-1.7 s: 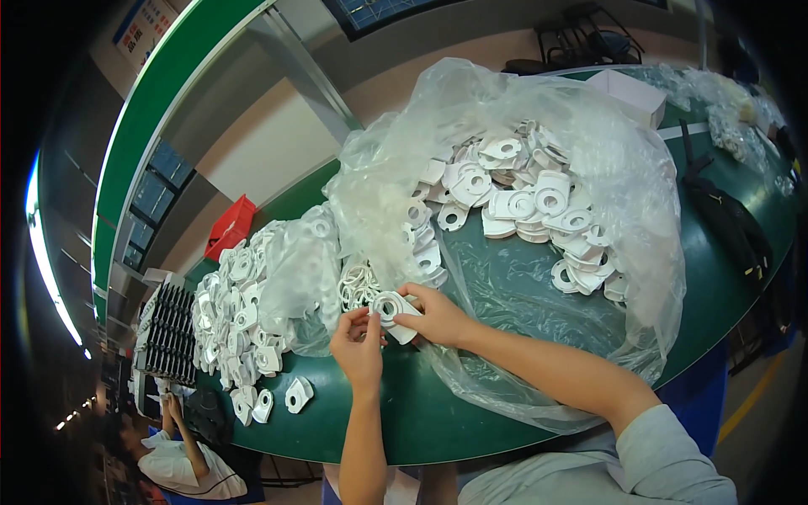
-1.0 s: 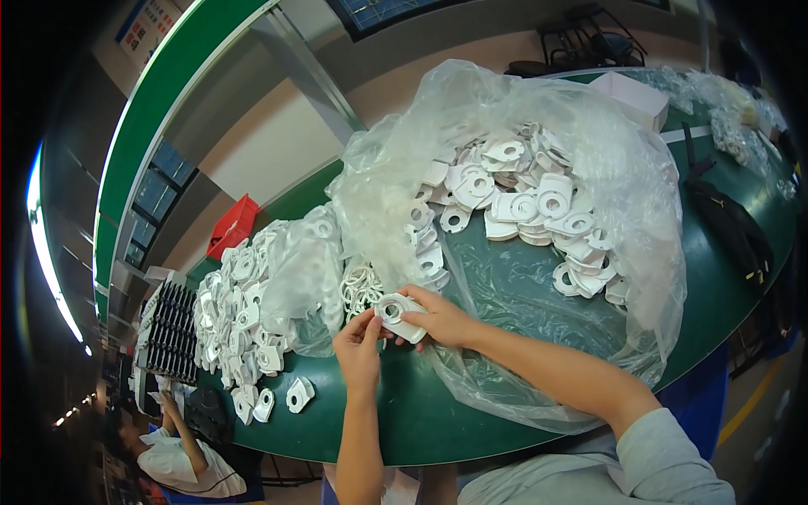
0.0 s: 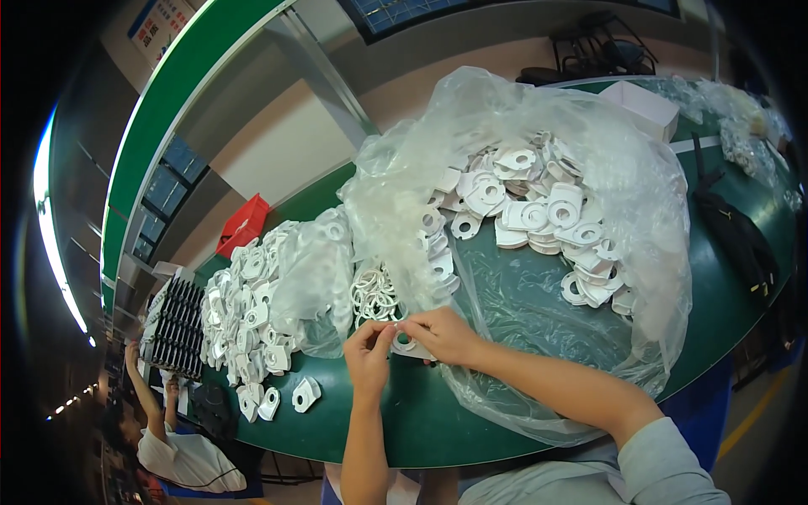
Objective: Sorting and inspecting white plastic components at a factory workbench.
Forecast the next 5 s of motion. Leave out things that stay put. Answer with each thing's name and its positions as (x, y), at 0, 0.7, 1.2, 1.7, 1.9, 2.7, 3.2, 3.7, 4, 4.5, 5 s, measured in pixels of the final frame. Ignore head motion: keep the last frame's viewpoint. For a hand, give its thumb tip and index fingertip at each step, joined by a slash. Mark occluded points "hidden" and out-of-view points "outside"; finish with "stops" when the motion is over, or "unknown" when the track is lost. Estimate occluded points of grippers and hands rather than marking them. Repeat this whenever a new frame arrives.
white plastic plate with round hole: (412, 343) (409, 325) (410, 326) (413, 321) (412, 317) (240, 340) hidden hidden hidden hidden hidden
white plastic plate with round hole: (465, 225) (465, 225) (465, 225) (465, 225) (465, 225) (465, 225) (465, 225) (469, 237) (477, 247) (454, 322) (438, 322)
white C-shaped clip ring: (401, 333) (402, 328) (401, 332) (406, 318) (403, 312) hidden hidden hidden hidden hidden hidden
small white plastic washer: hidden hidden hidden hidden hidden hidden hidden (336, 320) (330, 320) (447, 311) (426, 314)
left hand: (391, 326)/(394, 324) (393, 335)/(392, 322) (393, 338)/(391, 324) (412, 333)/(403, 315) (414, 330)/(406, 312) (233, 346)/(226, 344) (347, 323)/(337, 311) (342, 325)/(331, 311) (337, 318)/(329, 313) (443, 305)/(441, 292) (420, 309)/(419, 309)
right hand: (405, 323)/(411, 335) (413, 334)/(404, 320) (412, 337)/(403, 324) (417, 307)/(415, 312) (419, 313)/(412, 311) (411, 319)/(403, 316) (435, 294)/(425, 294) (474, 251)/(464, 235) (476, 226)/(469, 217) (453, 287)/(445, 293) (437, 321)/(426, 318)

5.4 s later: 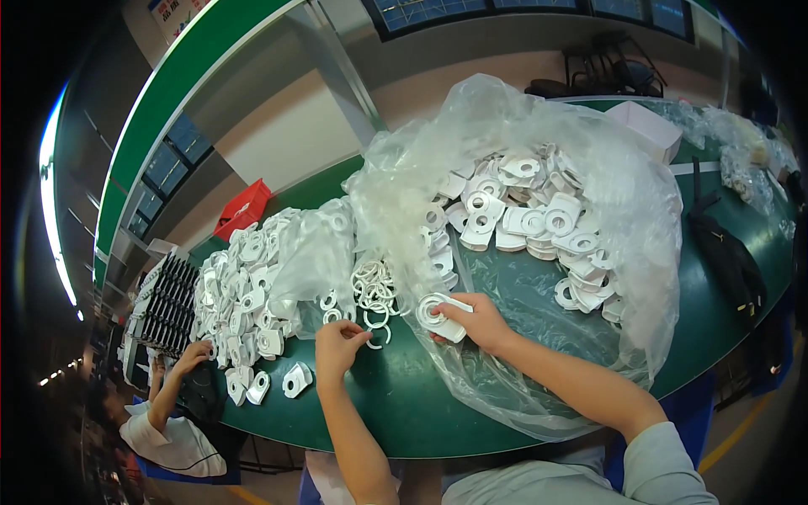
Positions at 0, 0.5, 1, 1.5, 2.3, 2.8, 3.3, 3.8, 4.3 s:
white C-shaped clip ring: (377, 336) (344, 317) (411, 300) (427, 305) (434, 304) (435, 301) (435, 304) (433, 307) (431, 310)
left hand: (365, 333)/(360, 329) (355, 331)/(348, 328) (406, 323)/(403, 312) (424, 328)/(430, 315) (425, 331)/(441, 314) (419, 317)/(410, 296) (424, 319)/(420, 303) (416, 316)/(415, 304) (415, 317)/(413, 302)

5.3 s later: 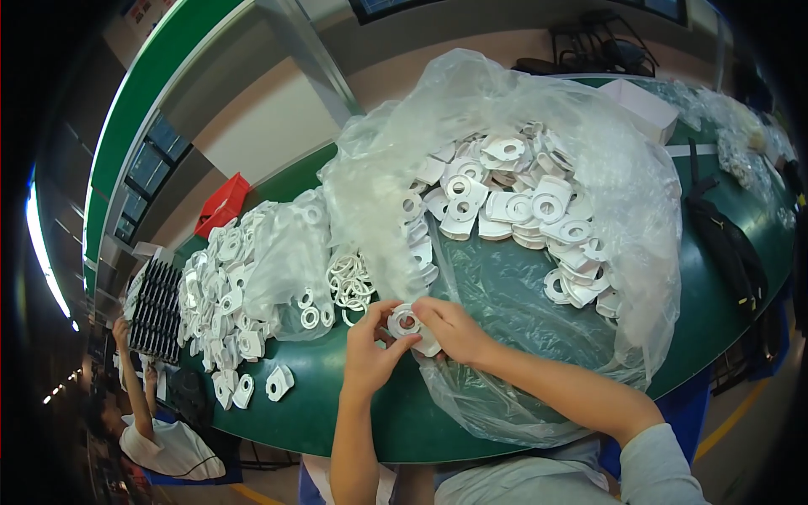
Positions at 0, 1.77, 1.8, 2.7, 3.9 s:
white plastic plate with round hole: (460, 213) (443, 201) (470, 198) (428, 305) (439, 319)
small white plastic washer: (309, 317) (313, 316) (314, 316) (416, 308) (429, 322)
left hand: (407, 330)/(399, 309) (313, 321)/(305, 317) (317, 322)/(309, 318) (411, 335)/(418, 310) (353, 331)/(348, 323)
right hand: (416, 307)/(411, 324) (462, 214)/(458, 202) (463, 205)/(460, 192) (458, 286)/(442, 287) (437, 311)/(432, 300)

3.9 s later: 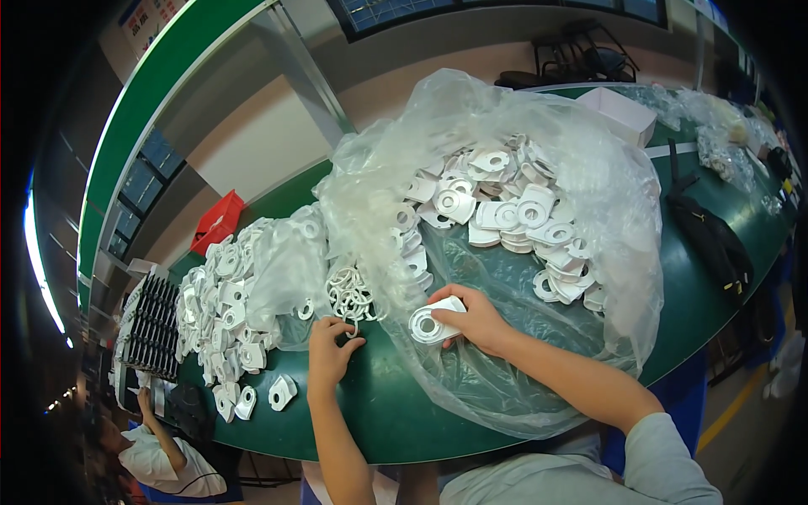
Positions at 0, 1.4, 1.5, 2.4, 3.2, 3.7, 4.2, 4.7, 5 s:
white C-shaped clip ring: (348, 330) (368, 329) (372, 328) (405, 325) (403, 323) (406, 326) (409, 330) stops
left hand: (353, 338)/(349, 330) (363, 330)/(367, 326) (365, 327)/(369, 325) (390, 320)/(390, 317) (384, 321)/(382, 318) (390, 319)/(382, 313) (388, 319)/(384, 311) (396, 324)/(397, 319) (397, 322)/(397, 318)
right hand: (434, 314)/(429, 304) (431, 306)/(421, 310) (431, 307)/(421, 310) (432, 320)/(417, 304) (413, 325)/(406, 304) (409, 323)/(404, 301) (407, 321)/(404, 301) (429, 317)/(415, 310) (428, 316)/(415, 310)

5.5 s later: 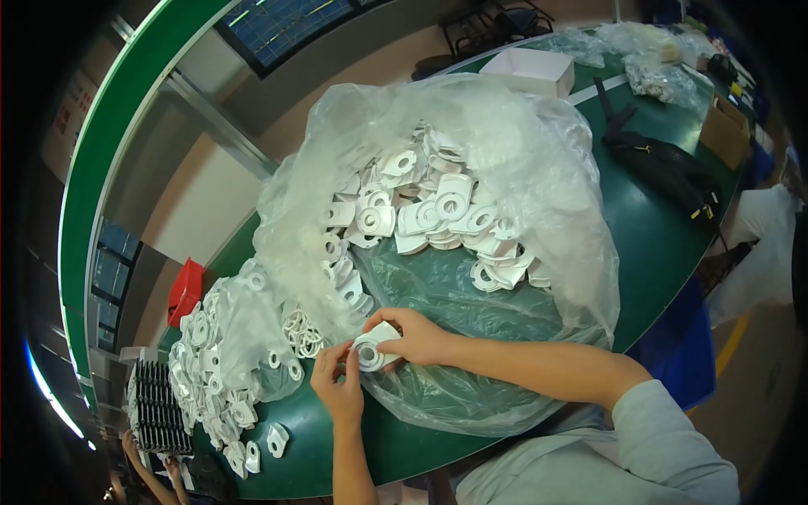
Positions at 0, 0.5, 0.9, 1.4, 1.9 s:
white plastic plate with round hole: (376, 347) (376, 318) (382, 334) stops
white C-shaped clip ring: (367, 355) (363, 319) (372, 327) (371, 331) (374, 333)
small white plastic washer: (367, 353) (366, 319) (373, 328) (373, 332) (375, 334)
left hand: (353, 352)/(350, 343) (360, 333)/(348, 314) (358, 337)/(355, 325) (360, 338)/(357, 327) (362, 341)/(360, 331)
right hand: (380, 348)/(368, 332) (382, 328)/(377, 309) (380, 342)/(373, 329) (381, 340)/(374, 334) (375, 341)/(369, 336)

